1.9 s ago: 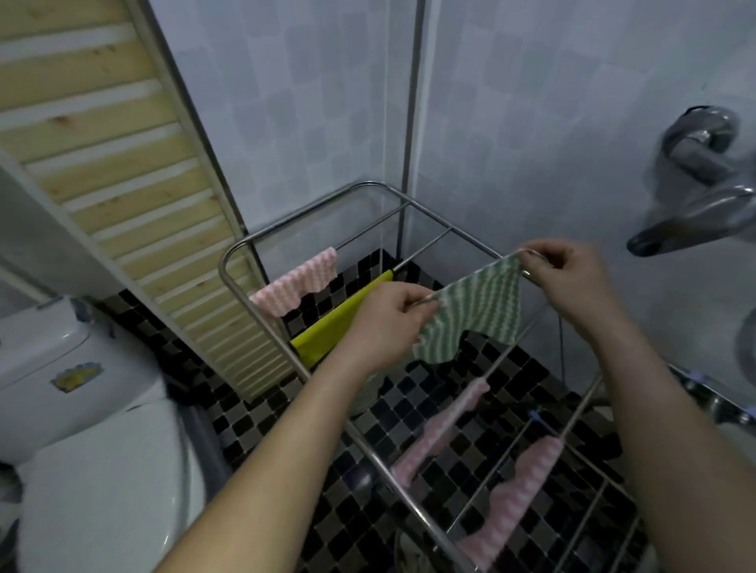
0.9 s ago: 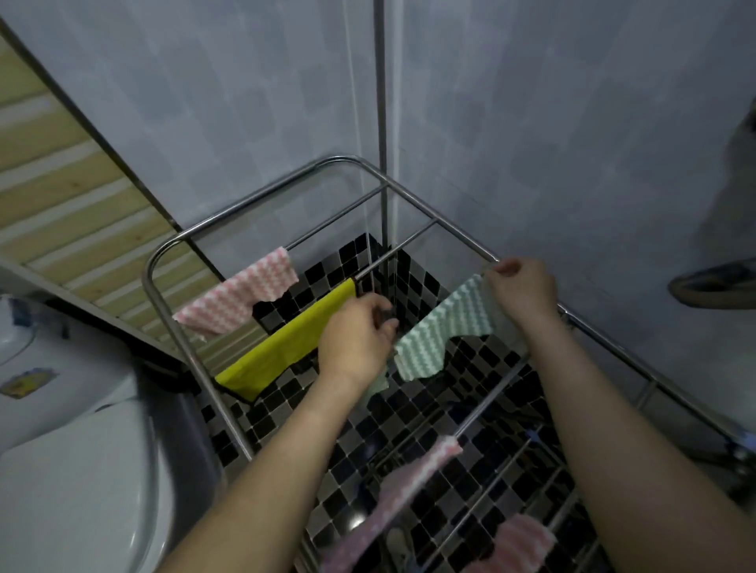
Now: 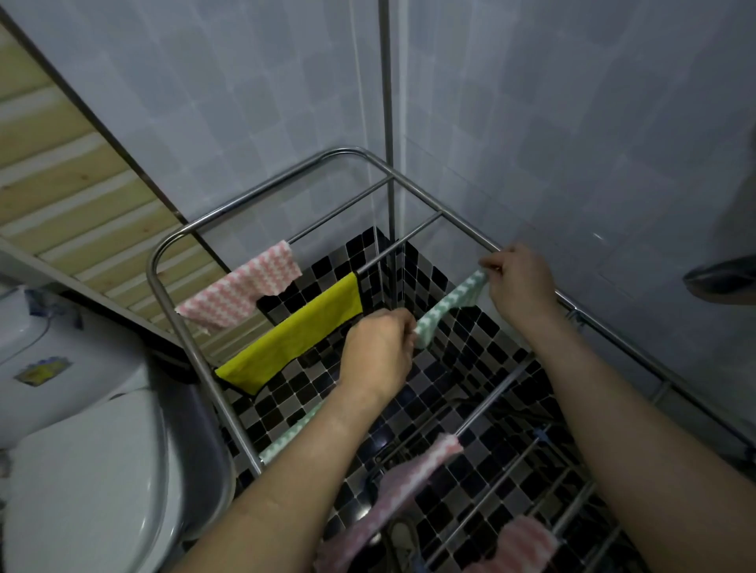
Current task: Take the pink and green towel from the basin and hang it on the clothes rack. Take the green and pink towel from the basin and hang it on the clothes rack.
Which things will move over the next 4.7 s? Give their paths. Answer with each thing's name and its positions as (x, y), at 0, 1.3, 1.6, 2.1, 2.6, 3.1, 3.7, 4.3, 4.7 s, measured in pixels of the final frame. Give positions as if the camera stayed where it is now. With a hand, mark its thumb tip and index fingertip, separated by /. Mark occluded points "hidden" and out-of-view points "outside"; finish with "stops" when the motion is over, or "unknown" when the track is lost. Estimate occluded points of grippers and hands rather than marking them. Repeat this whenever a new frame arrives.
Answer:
pale pink striped towel: (393, 496) (370, 526) (365, 547) outside stops
left hand: (413, 330)/(415, 324) (335, 567)/(335, 562) outside outside unknown
right hand: (492, 266)/(483, 256) (406, 495)/(395, 492) (411, 510)/(384, 477) outside unknown

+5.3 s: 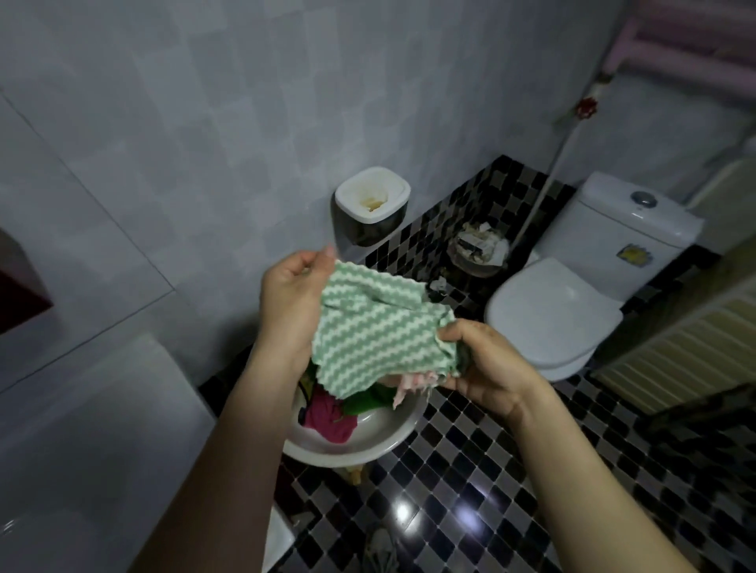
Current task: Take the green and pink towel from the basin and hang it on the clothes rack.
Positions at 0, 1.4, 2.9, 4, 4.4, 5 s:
green and white striped towel: (376, 327) outside outside outside outside hidden
pink and white zigzag towel: (413, 384) hidden hidden outside outside hidden
left hand: (334, 248)/(343, 268) outside outside outside outside unknown
right hand: (429, 336)/(421, 335) outside unknown

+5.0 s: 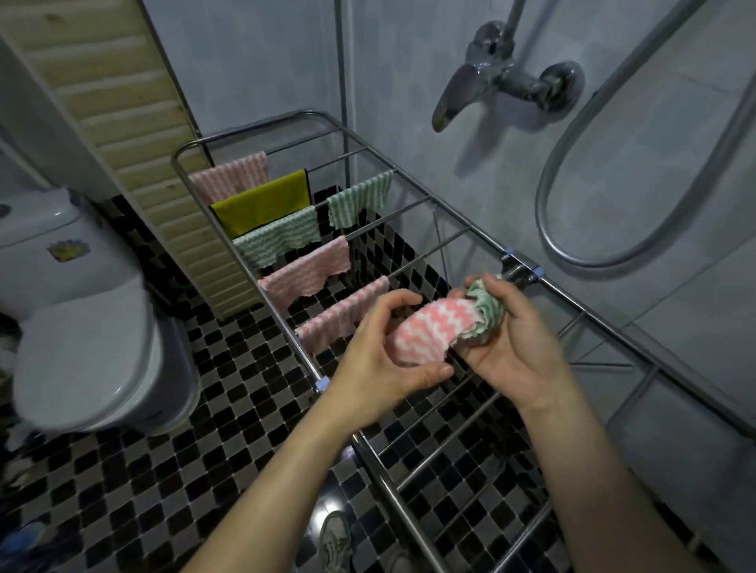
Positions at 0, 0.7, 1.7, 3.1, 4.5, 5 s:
pink and white zigzag towel: (430, 331) (372, 375) (397, 278) (414, 230) (453, 226) (453, 226)
green and white striped towel: (483, 311) (470, 345) (512, 246) (464, 205) (444, 224) (439, 249)
left hand: (455, 371)/(425, 303) (377, 274)/(381, 283) (359, 202)/(361, 209) (381, 227)/(382, 226) (425, 219)/(426, 219) (425, 219)/(430, 226)
right hand: (477, 273)/(467, 282) (450, 317)/(441, 319) (491, 250)/(484, 248) (450, 202)/(459, 185) (454, 214)/(439, 212) (460, 235)/(439, 238)

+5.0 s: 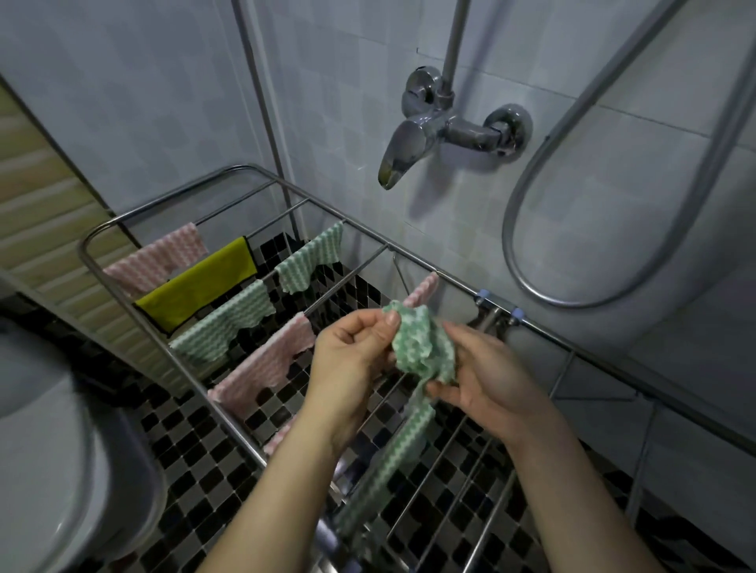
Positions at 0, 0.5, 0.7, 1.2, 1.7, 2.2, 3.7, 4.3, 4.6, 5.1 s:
green and white striped towel: (387, 464) (387, 464) (387, 464) (387, 464) (387, 464) (387, 464) (387, 464) (387, 464) (409, 439) (384, 482)
green and white striped towel: (421, 343) (416, 360) (441, 342) (425, 368) (454, 372) (508, 379) (468, 361) (476, 352) (481, 338) (481, 338)
left hand: (400, 318)/(407, 322) (411, 332)/(423, 330) (435, 364)/(447, 359) (446, 328)/(444, 352) (490, 316)/(490, 325) (494, 376)/(505, 346) (459, 372)/(468, 347) (454, 370)/(464, 345) (416, 446)/(417, 410) (372, 500)/(379, 463)
right hand: (440, 319)/(416, 320) (445, 334)/(420, 351) (483, 346)/(470, 343) (483, 395)/(487, 384) (492, 386)/(486, 360) (545, 324)/(541, 330) (484, 322)/(481, 342) (484, 321)/(486, 333) (433, 382)/(428, 369) (393, 447)/(393, 429)

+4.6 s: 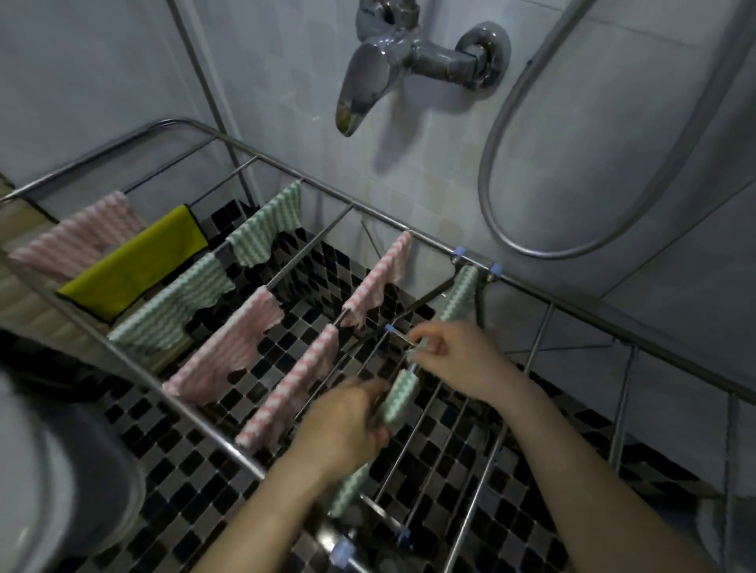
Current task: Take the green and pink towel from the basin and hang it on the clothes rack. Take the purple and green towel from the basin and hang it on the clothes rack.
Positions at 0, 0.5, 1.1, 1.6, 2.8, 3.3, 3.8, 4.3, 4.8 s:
green and white striped towel: (390, 413) (367, 466) (345, 570) stops
left hand: (398, 421)/(396, 382) (357, 484)/(361, 444) outside outside unknown
right hand: (411, 352)/(404, 338) (374, 424)/(372, 405) outside outside unknown

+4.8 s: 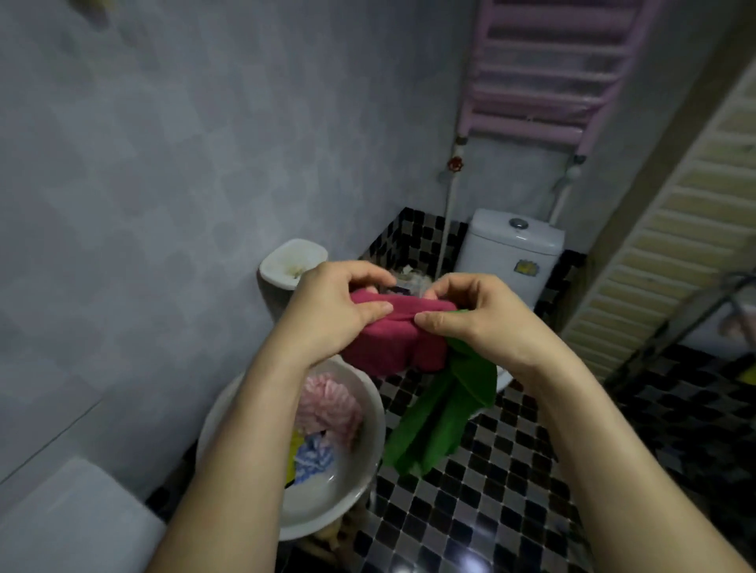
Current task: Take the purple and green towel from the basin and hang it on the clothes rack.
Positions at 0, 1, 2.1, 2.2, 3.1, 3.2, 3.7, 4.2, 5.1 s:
magenta towel with dark trim: (396, 334) outside outside outside outside outside outside outside outside
plain dark green towel: (443, 408) outside outside outside outside outside outside outside outside
left hand: (391, 305)/(398, 283) outside outside outside outside outside outside outside outside
right hand: (414, 316)/(419, 313) outside outside outside outside outside outside outside outside

